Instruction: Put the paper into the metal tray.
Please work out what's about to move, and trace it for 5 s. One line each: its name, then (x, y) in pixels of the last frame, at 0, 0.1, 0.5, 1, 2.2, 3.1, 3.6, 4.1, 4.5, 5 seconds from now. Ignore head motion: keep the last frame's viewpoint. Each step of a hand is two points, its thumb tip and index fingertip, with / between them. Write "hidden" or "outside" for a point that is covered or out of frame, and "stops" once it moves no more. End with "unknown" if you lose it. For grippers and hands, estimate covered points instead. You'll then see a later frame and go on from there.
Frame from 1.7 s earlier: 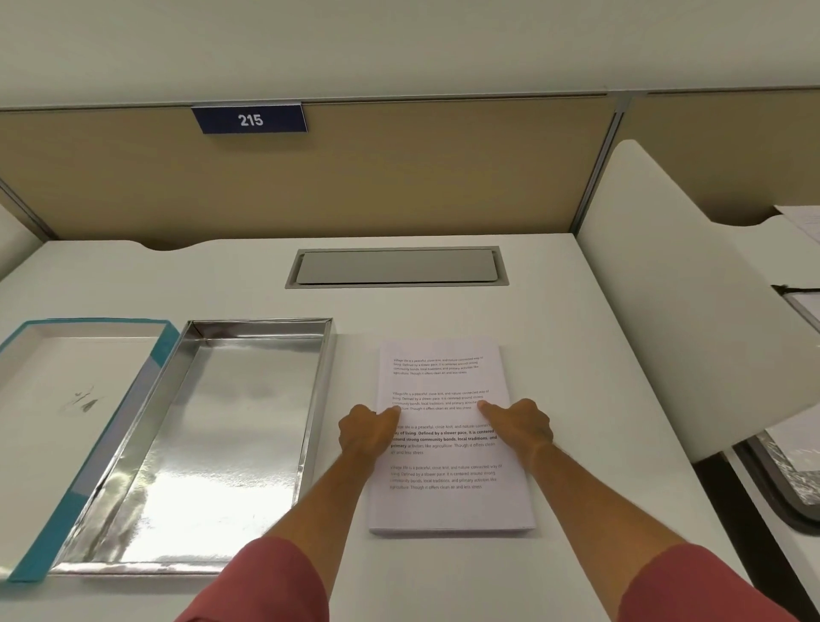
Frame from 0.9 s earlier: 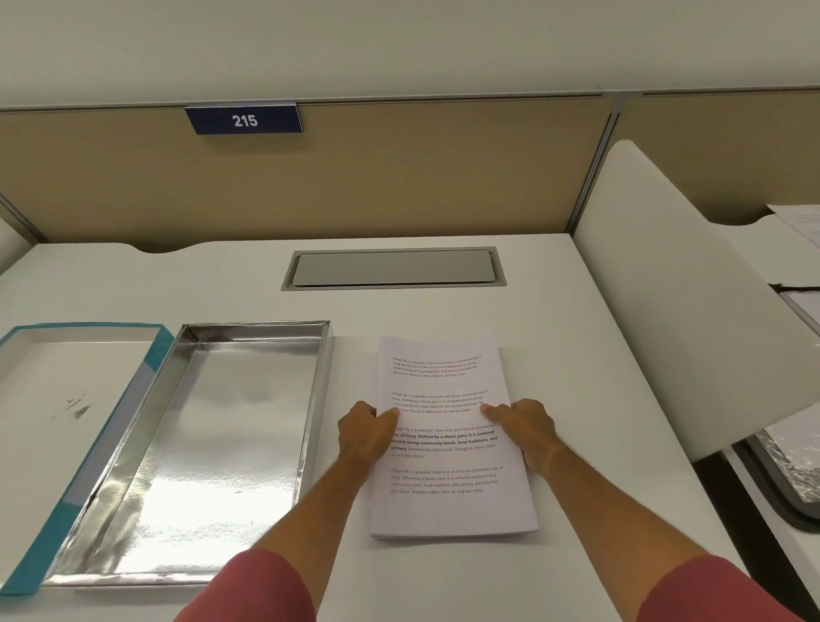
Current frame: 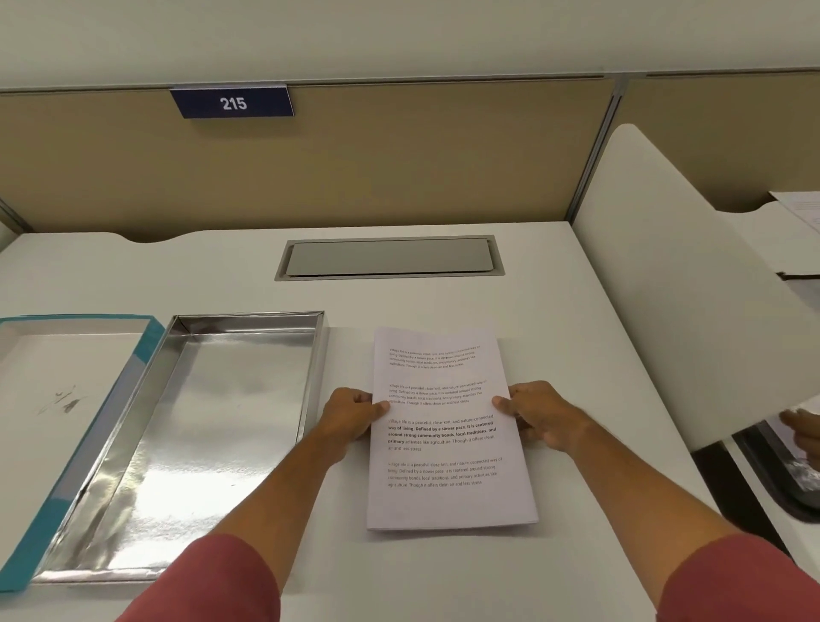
stack of printed white paper: (445, 422) (446, 416) (437, 344) (445, 346) (435, 347) (252, 362) (205, 406) (205, 428) stops
left hand: (386, 406)/(383, 411) (385, 400)/(383, 402) (371, 349)/(367, 339) (372, 342)/(369, 325) (357, 349)/(353, 337) (167, 350)/(171, 344) (142, 387)/(134, 387) (156, 408)/(139, 414) (159, 408)/(146, 409) (156, 414)/(154, 405)
right hand: (493, 403)/(492, 406) (495, 395)/(493, 397) (503, 349)/(504, 336) (510, 346)/(508, 326) (507, 348)/(504, 332) (309, 349)/(321, 343) (257, 394)/(272, 392) (257, 407)/(265, 408) (269, 413)/(265, 407) (265, 414)/(269, 412)

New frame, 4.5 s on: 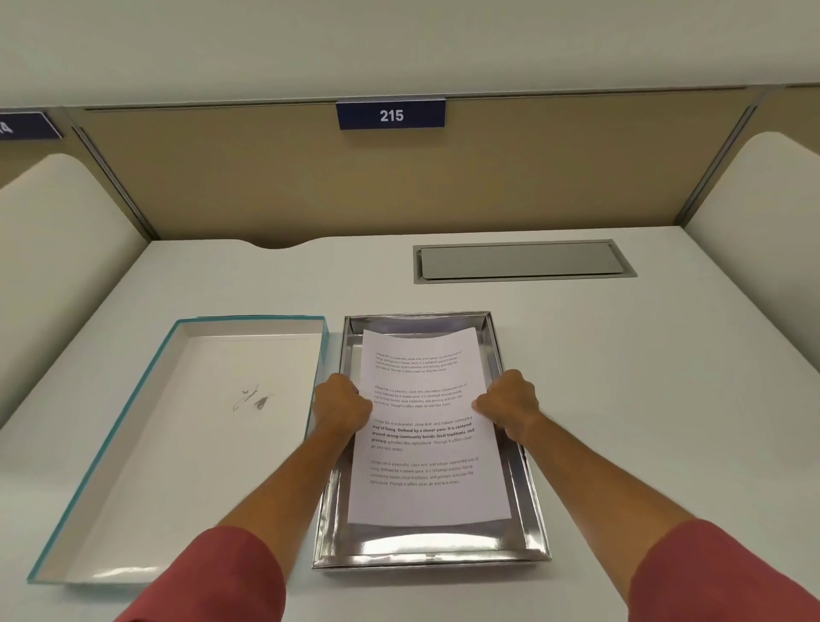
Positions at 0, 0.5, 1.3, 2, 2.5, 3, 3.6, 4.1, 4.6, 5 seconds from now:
left hand: (373, 401)/(360, 403) (371, 408)/(359, 400) (398, 531)/(372, 427) (412, 500)/(371, 418) (380, 420)/(370, 414) (380, 421)/(370, 413) (384, 421)/(373, 413) (390, 366)/(375, 341) stops
right hand: (483, 405)/(494, 398) (479, 406)/(483, 404) (464, 537)/(474, 423) (450, 492)/(479, 409) (460, 412)/(462, 414) (459, 412)/(464, 414) (461, 415)/(472, 417) (454, 348)/(459, 330) (449, 352)/(455, 338) (449, 354)/(456, 341)

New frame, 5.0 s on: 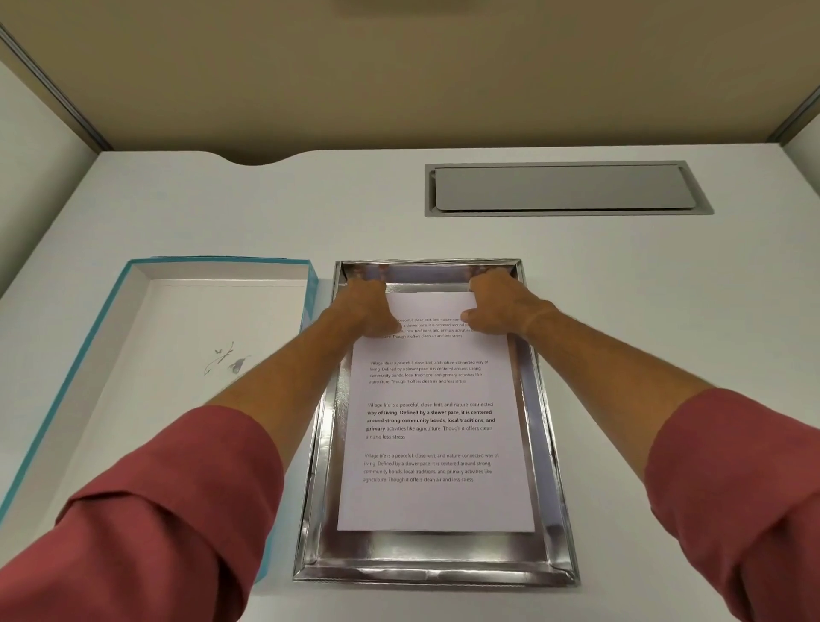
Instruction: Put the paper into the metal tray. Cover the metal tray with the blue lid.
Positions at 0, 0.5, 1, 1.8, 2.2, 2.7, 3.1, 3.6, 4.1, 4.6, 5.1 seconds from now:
blue box lid: (174, 400) (174, 400) (174, 400) (174, 400) (176, 409) (165, 406) (126, 378) (124, 239) (327, 302) (427, 361) (437, 391)
left hand: (398, 322)/(379, 288) (405, 320)/(378, 278) (417, 356)/(376, 283) (310, 413)/(262, 345) (288, 411)/(280, 404) (258, 399)/(254, 401) (100, 304)/(99, 307) outside (129, 295)/(145, 282) (295, 341)/(287, 339) (319, 373)/(307, 369)
right hand: (465, 314)/(474, 296) (458, 311)/(474, 274) (443, 341)/(480, 274) (334, 418)/(382, 326) (315, 420)/(374, 334) (326, 415)/(380, 330) (303, 371)/(351, 305) (317, 294)/(303, 310) (467, 294)/(463, 301) (560, 340)/(563, 343) (549, 379)/(558, 377)

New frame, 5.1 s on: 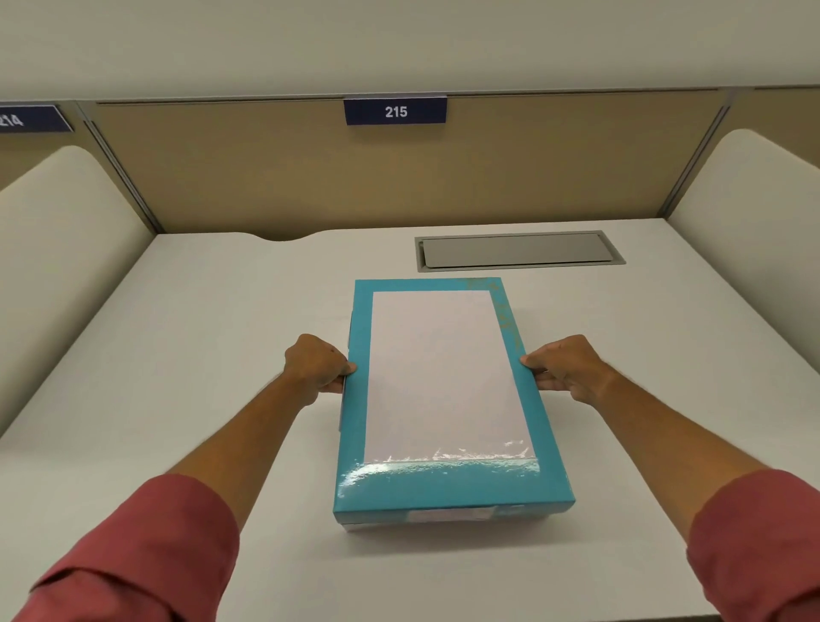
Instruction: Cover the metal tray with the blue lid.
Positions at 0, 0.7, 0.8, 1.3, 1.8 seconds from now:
left hand: (356, 365)/(345, 366) (352, 364)/(341, 366) (352, 368)/(340, 369) (356, 377)/(345, 379) (356, 382)/(346, 384)

